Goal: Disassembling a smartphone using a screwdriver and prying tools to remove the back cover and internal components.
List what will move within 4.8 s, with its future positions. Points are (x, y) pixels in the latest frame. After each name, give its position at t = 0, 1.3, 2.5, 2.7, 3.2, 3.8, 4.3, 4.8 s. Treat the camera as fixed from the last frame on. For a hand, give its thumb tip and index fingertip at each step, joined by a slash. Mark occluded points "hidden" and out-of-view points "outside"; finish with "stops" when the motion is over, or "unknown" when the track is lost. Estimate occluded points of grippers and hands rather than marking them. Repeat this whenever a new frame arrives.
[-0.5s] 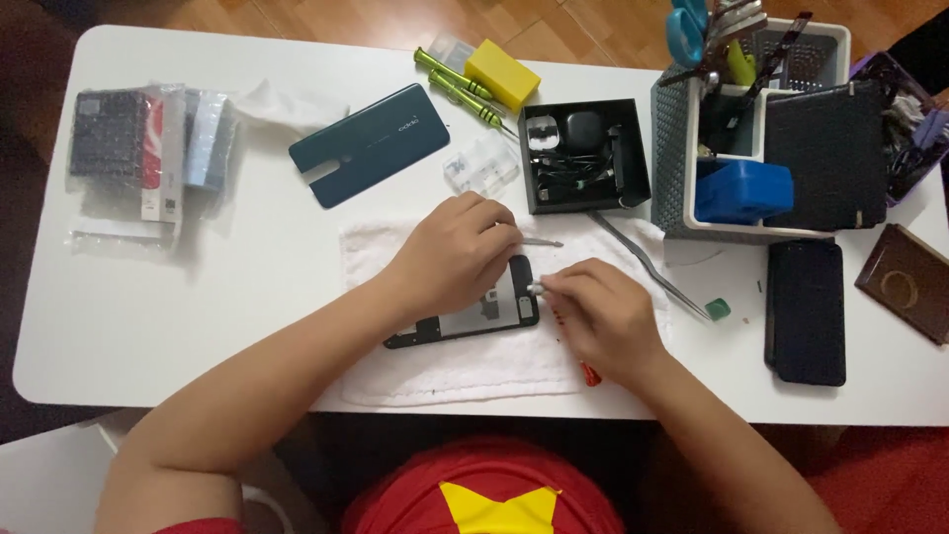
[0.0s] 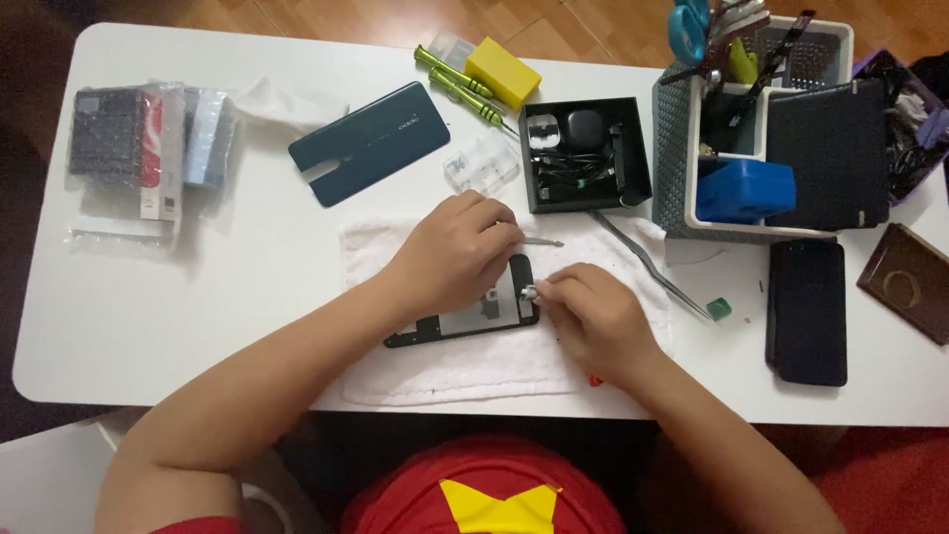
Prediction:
red-handled screwdriver: (584, 360) (613, 295) hidden hidden hidden hidden hidden hidden
left hand: (512, 242)/(513, 238) (535, 284)/(536, 267) (527, 267)/(524, 264) (528, 266)/(524, 264) (526, 266)/(524, 263) stops
right hand: (544, 291)/(539, 293) (576, 279)/(579, 250) (553, 290)/(544, 287) (555, 289)/(546, 279) (555, 297)/(542, 283) (549, 299)/(539, 283) (547, 302)/(538, 286) (554, 291)/(548, 285)

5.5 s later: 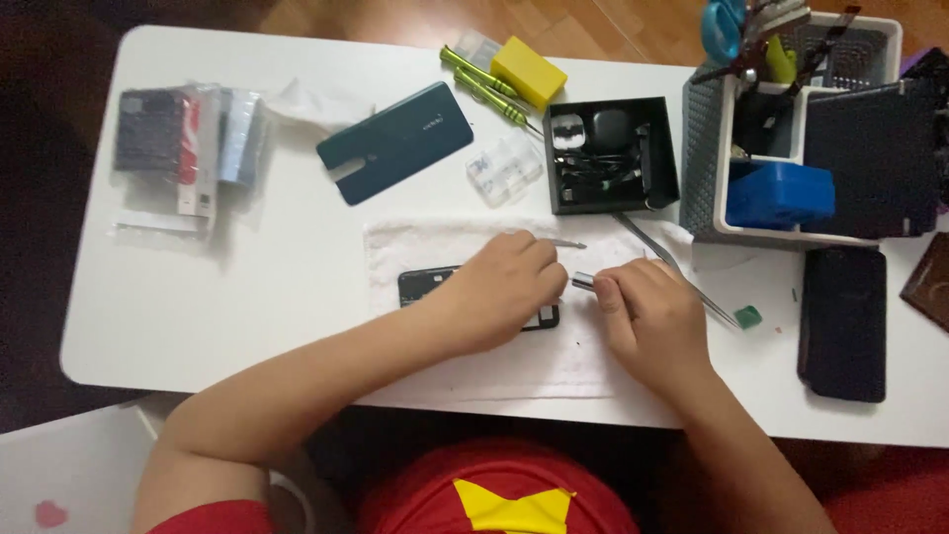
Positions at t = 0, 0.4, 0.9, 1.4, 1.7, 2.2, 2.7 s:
left hand: (548, 292)/(547, 282) (534, 294)/(539, 282) (536, 292)/(538, 282) (533, 299)/(541, 286) (537, 300)/(545, 283) (524, 300)/(549, 292) (525, 292)/(548, 296)

